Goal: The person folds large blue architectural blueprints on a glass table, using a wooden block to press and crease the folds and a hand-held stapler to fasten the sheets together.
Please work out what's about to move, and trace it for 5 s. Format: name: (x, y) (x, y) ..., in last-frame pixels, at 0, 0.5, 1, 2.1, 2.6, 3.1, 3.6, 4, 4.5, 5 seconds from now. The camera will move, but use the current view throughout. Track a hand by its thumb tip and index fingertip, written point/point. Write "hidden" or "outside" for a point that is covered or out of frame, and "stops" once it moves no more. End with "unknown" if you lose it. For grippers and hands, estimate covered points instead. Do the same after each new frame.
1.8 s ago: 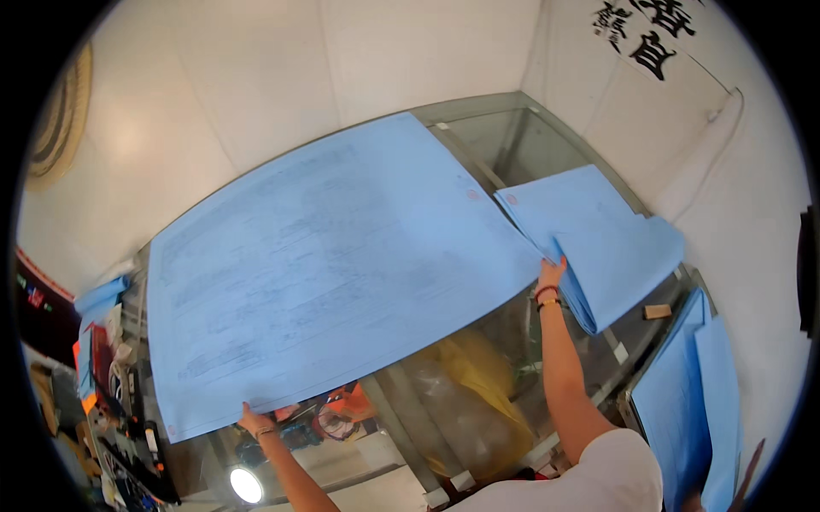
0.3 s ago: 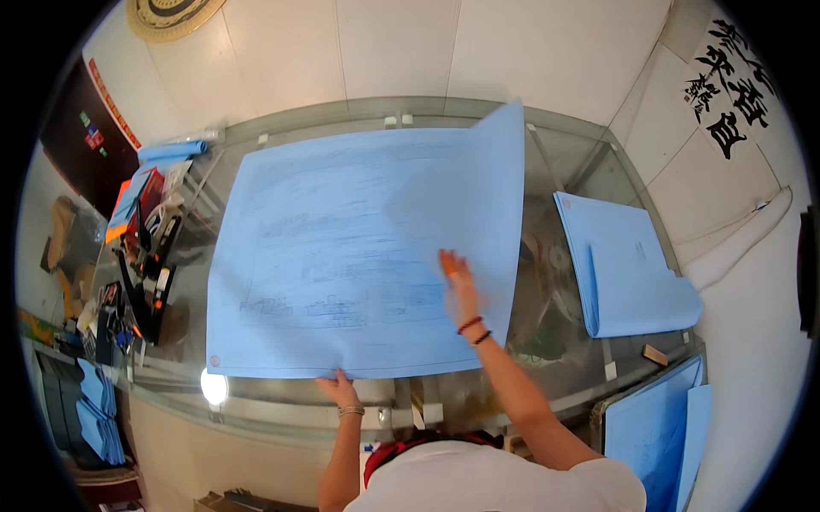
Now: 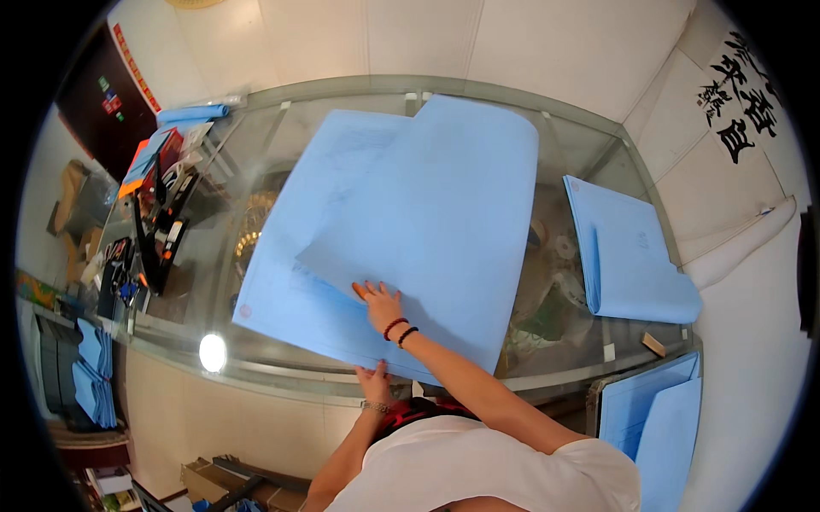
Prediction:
large blue blueprint sheet: (404, 237) (403, 263) (393, 264) (330, 253) (335, 256) (345, 255) (343, 256) (344, 255) (342, 252) (356, 244)
left hand: (381, 360)/(367, 357) (362, 375)/(356, 370) (257, 314)/(246, 307) (262, 316)/(257, 313) (265, 315)/(258, 312) (262, 313)/(258, 312) (258, 309)/(250, 308) (258, 308)/(252, 306) (254, 310)/(252, 310) (240, 313)/(240, 316)
right hand: (374, 302)/(359, 283) (398, 366)/(385, 344) (449, 378)/(439, 360) (323, 347)/(300, 336) (329, 354)/(309, 342) (334, 353)/(323, 330) (453, 292)/(460, 270) (446, 299)/(450, 280) (441, 312)/(442, 288) (428, 329)/(429, 303)

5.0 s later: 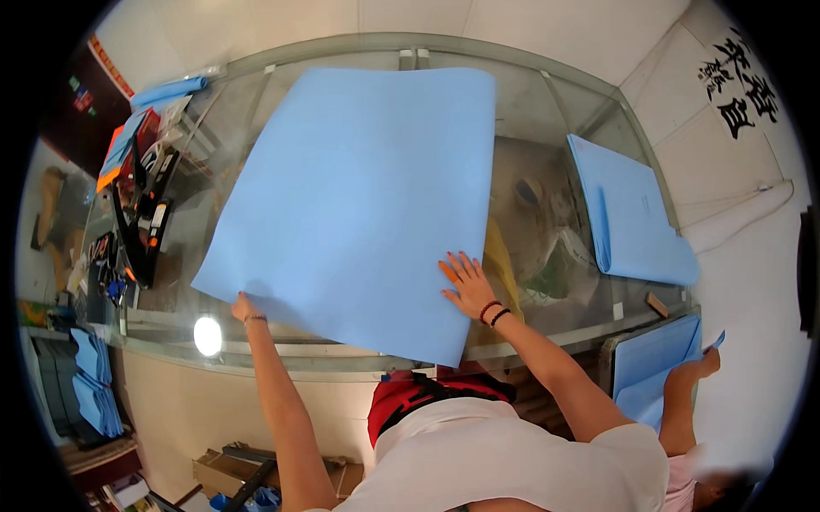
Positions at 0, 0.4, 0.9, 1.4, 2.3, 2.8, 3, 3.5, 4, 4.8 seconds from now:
large blue blueprint sheet: (365, 205) (368, 199) (362, 202) (383, 196) (399, 198) (396, 187) (399, 194) (412, 208) stops
left hand: (241, 290)/(240, 292) (408, 295)/(390, 268) unknown
right hand: (446, 290)/(446, 264) (448, 290)/(448, 263) (479, 221)/(479, 201) (457, 288)/(463, 264) (524, 274)/(531, 255) (556, 251)/(570, 238) (555, 264)/(571, 250) (538, 309)/(547, 293) (630, 303)/(644, 300) (629, 300)/(638, 306)

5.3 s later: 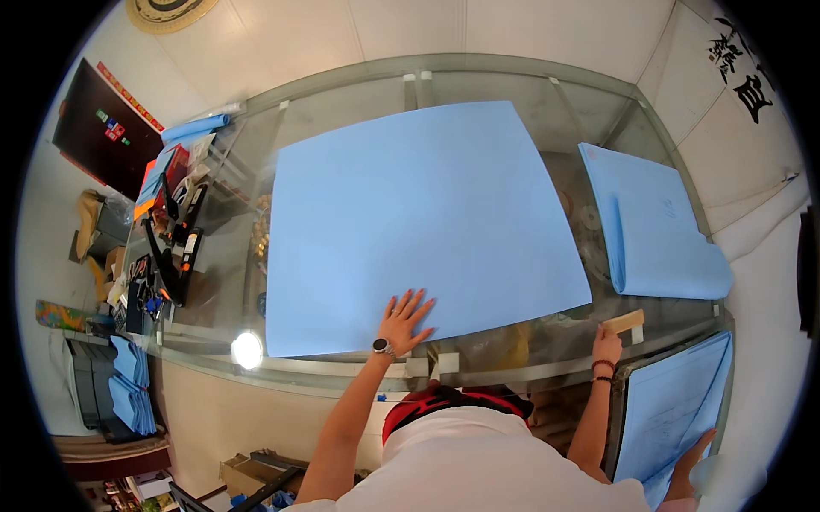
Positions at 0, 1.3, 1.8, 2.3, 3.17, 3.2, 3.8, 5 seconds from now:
wooden block: (624, 323) (584, 324) (584, 324) (582, 325) (469, 318) (483, 316) (521, 317) (279, 347)
right hand: (603, 324)/(606, 333) (573, 280)/(579, 281) (567, 281)/(575, 281) (574, 320)/(595, 318) (474, 342)/(479, 343) (486, 340)/(492, 343) (523, 344)/(531, 326) (322, 376)/(311, 358)

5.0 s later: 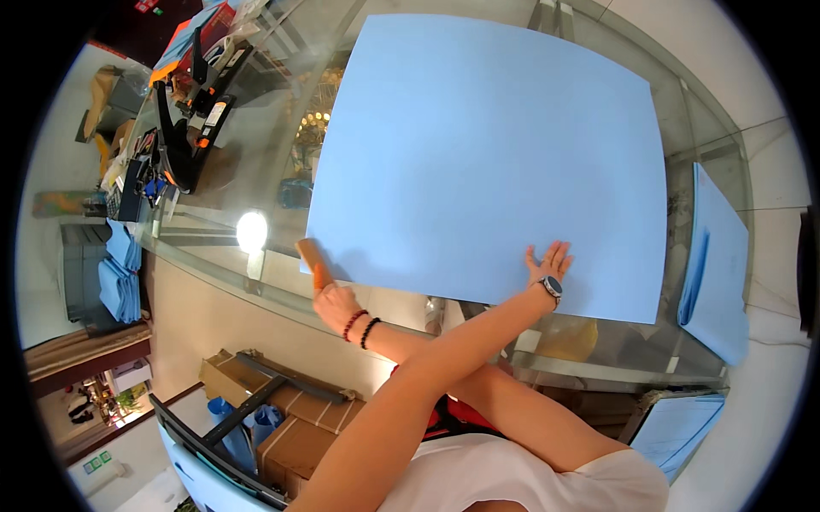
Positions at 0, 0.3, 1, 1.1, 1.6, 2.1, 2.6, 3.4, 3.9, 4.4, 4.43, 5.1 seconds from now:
large blue blueprint sheet: (493, 164) (493, 164) (493, 144) (499, 145) (500, 172) (506, 182) (520, 209) (510, 221) (512, 222) (514, 223) (512, 222) (514, 213)
wooden block: (314, 264) (268, 304) (598, 276) (594, 278) (589, 318) (593, 322) (603, 322) (635, 327) (623, 310) (610, 304) (610, 304) (426, 222)
left hand: (548, 301)/(567, 255) (554, 308)/(568, 257) (307, 246)/(283, 236) (310, 246)/(288, 237) (292, 260)/(290, 262) (331, 201)/(323, 194) (346, 257)/(353, 258) (386, 309)/(393, 310) (390, 317)/(395, 318) (419, 267)/(413, 235) (421, 268)/(414, 235) (428, 278)/(414, 244)
right hand: (366, 313)/(357, 289) (356, 338)/(346, 317) (600, 291)/(605, 285) (598, 287)/(604, 278) (593, 328)/(604, 310) (596, 334)/(610, 318) (610, 333)/(613, 322) (640, 334)/(633, 328) (628, 318)/(622, 315) (615, 311)/(613, 309) (615, 311)/(613, 309) (453, 239)/(450, 218)

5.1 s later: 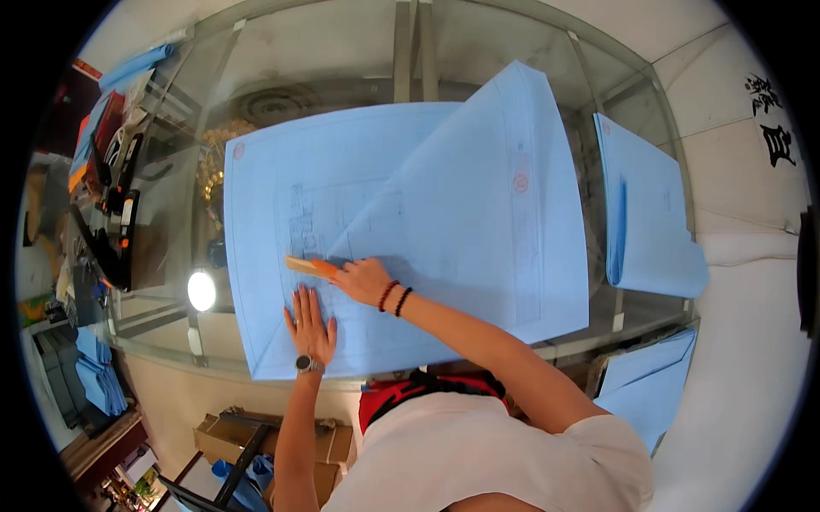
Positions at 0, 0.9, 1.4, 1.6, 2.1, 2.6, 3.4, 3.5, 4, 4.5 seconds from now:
stack of folded blue blueprints: (647, 211) (647, 211) (647, 211) (647, 211) (647, 211) (647, 211) (643, 208) (647, 203) (530, 155) (348, 233)
wooden block: (314, 268) (371, 186) (311, 274) (292, 279) (269, 431) (578, 312) (590, 307) stops
left hand: (331, 317)/(310, 291) (329, 323)/(307, 299) (404, 255)/(361, 226) (419, 264)/(371, 223) (393, 277)/(366, 227) (386, 268)/(360, 228) (441, 327)/(427, 296) (441, 329)/(426, 298) unknown
right hand: (340, 276)/(332, 258) (390, 213)/(388, 194) (335, 296)/(332, 282) (325, 298)/(326, 289) (322, 415)/(314, 405) (567, 315)/(578, 303) (630, 247)/(625, 244) (630, 232)/(627, 228) (533, 230)/(533, 222) (446, 301)/(440, 286)

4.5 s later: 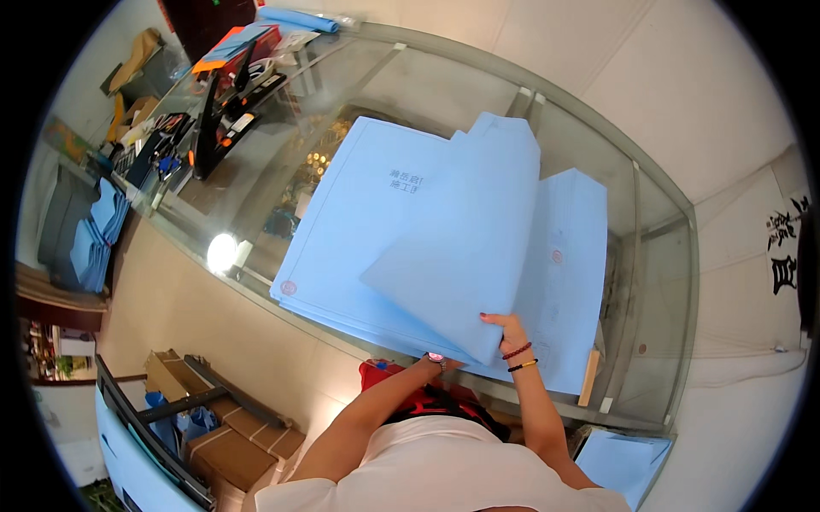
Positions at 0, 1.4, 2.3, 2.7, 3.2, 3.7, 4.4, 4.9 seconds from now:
stack of folded blue blueprints: (423, 243) (440, 243) (430, 241) (419, 239) (437, 245) (435, 243) (433, 248) (444, 251)
wooden block: (589, 378) (589, 378) (589, 378) (589, 378) (592, 365) (597, 378) (613, 387) (613, 387)
left hand: (470, 360)/(469, 346) (476, 374)/(479, 362) (299, 311)/(288, 288) (299, 311)/(288, 282) (299, 288)/(292, 269) stops
right hand: (485, 318)/(482, 307) (505, 328)/(507, 315) (507, 324)/(506, 322) (495, 327)/(505, 318) (572, 376)/(586, 371) (578, 366)/(589, 362) (447, 338)/(443, 315) (478, 308)/(482, 294)

